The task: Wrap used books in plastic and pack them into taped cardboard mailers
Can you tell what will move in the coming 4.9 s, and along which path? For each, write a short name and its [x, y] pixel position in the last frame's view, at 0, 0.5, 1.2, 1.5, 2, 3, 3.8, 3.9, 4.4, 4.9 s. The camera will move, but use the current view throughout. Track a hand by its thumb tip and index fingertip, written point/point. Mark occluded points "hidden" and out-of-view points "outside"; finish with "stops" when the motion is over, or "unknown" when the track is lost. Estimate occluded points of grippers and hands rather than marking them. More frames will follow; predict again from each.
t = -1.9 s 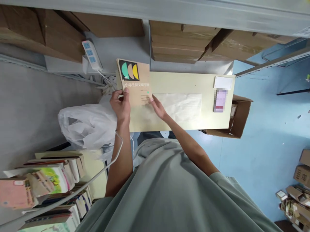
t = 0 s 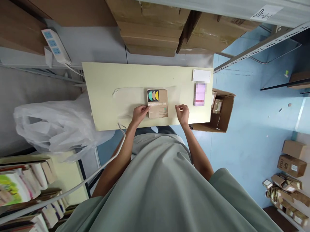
small tan book with colorful cover design: [157, 103] [153, 101] [154, 102] [154, 102] [153, 101] [138, 104] [131, 105] [129, 104] [133, 102] [108, 86]
translucent plastic wrapping sheet: [143, 101] [138, 100] [138, 100] [138, 101] [137, 102] [126, 103] [126, 104] [125, 103] [130, 101] [103, 84]
left hand: [152, 106]/[149, 109] [150, 106]/[147, 107] [154, 111]/[152, 107] [165, 110]/[155, 106] [164, 112]/[155, 107] [138, 116]/[135, 114] [124, 112]/[120, 111] [124, 110]/[117, 107] [124, 104]/[124, 104] [98, 92]/[100, 91]
right hand: [176, 105]/[177, 108] [156, 109]/[156, 110] [160, 100]/[158, 90] [158, 97]/[157, 89] [163, 99]/[157, 93] [140, 98]/[141, 88] [131, 94]/[129, 85] [134, 96]/[132, 86] [143, 108]/[144, 100] [122, 93]/[121, 83]

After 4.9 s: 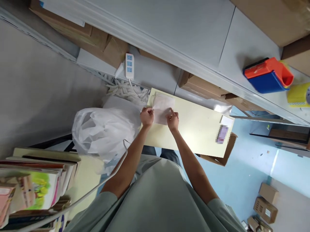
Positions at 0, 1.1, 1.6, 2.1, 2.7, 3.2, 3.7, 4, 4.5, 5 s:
small cardboard mailer box with white labels: hidden outside outside outside outside outside outside outside [190, 184] [205, 151]
left hand: [152, 111]/[153, 110] [117, 183]/[120, 175] outside outside outside outside outside outside [176, 194]/[166, 173] [189, 154]/[182, 134]
right hand: [169, 117]/[169, 109] [148, 168]/[142, 159] outside outside outside outside outside outside/[184, 222] [217, 188]/[214, 173] [224, 165]/[219, 157]

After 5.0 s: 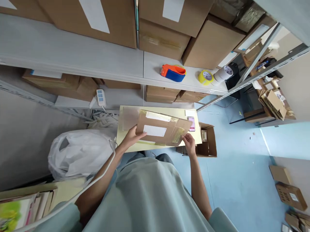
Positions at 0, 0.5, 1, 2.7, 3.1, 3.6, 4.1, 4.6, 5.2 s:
small cardboard mailer box with white labels: [162, 129] [165, 123] [173, 123] [169, 124] [170, 123] [169, 123] [170, 123] [168, 125] [167, 126]
left hand: [149, 134]/[145, 126] [157, 129]/[153, 122] [162, 121]/[157, 120] [157, 123]/[155, 124] [158, 129]/[156, 123] [161, 127]/[159, 124] [166, 126]/[162, 115] [161, 127]/[158, 123] [160, 124]/[158, 123]
right hand: [182, 136]/[183, 134] [184, 120]/[181, 116] [186, 119]/[184, 115] unknown

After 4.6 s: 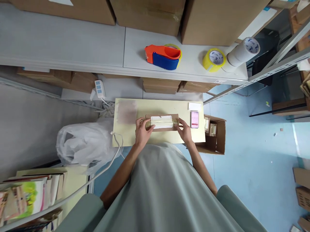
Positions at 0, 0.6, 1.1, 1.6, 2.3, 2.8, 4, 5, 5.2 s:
orange and blue tape dispenser: [163, 57] [163, 57] [163, 57] [163, 57] [163, 60] [154, 110] [152, 138] [145, 122] [143, 122]
left hand: [153, 125]/[150, 121] [152, 122]/[150, 120] [151, 121]/[149, 120] [153, 105]/[153, 104] [129, 103]/[138, 100] [121, 113]/[122, 103] [137, 133]/[142, 135] [148, 123]/[148, 123] [150, 124]/[149, 121]
right hand: [176, 124]/[176, 120] [172, 123]/[176, 121] [171, 122]/[174, 121] [169, 95]/[172, 89] [160, 68]/[166, 63] [150, 118]/[155, 111] [147, 142]/[159, 140] [140, 123]/[154, 124] [136, 123]/[153, 124]

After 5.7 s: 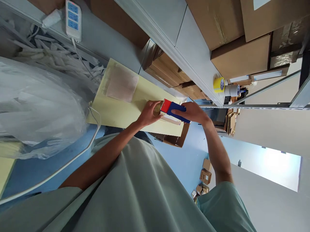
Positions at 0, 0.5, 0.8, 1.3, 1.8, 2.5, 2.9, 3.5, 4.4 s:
small cardboard mailer box with white labels: [165, 115] [166, 115] [166, 115] [166, 114] [167, 114] [169, 115] [162, 113] [165, 116] [157, 114]
orange and blue tape dispenser: [175, 111] [174, 113] [176, 114] [175, 116] [172, 117] [176, 119] [190, 128] [174, 127] [168, 125]
left hand: [162, 115]/[161, 101] [157, 113]/[162, 107] [158, 114]/[162, 106] [158, 114]/[161, 105] [158, 112]/[154, 108] [160, 106]/[157, 106] [150, 103]/[148, 102] [156, 107]/[154, 104] [148, 105]/[144, 104]
right hand: [169, 110]/[181, 116] [169, 114]/[180, 118] [172, 113]/[182, 118] [172, 117]/[179, 120] [172, 117]/[175, 117] [179, 120]/[179, 120] [190, 127]/[192, 132] [174, 127]/[175, 129] [166, 125]/[167, 126]

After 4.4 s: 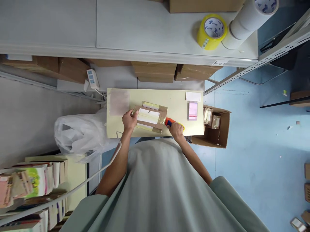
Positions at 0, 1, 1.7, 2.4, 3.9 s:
small cardboard mailer box with white labels: [150, 117] [146, 119] [146, 119] [152, 115] [154, 111]
orange and blue tape dispenser: [174, 124] [153, 26] [150, 32] stops
left hand: [136, 111]/[135, 112] [122, 54]/[131, 29] [129, 111]/[130, 107] [141, 114]/[139, 120] [140, 110]/[139, 104]
right hand: [168, 125]/[173, 126] [155, 42]/[160, 29] [163, 109]/[170, 102] [161, 115]/[166, 117] [170, 111]/[171, 106]

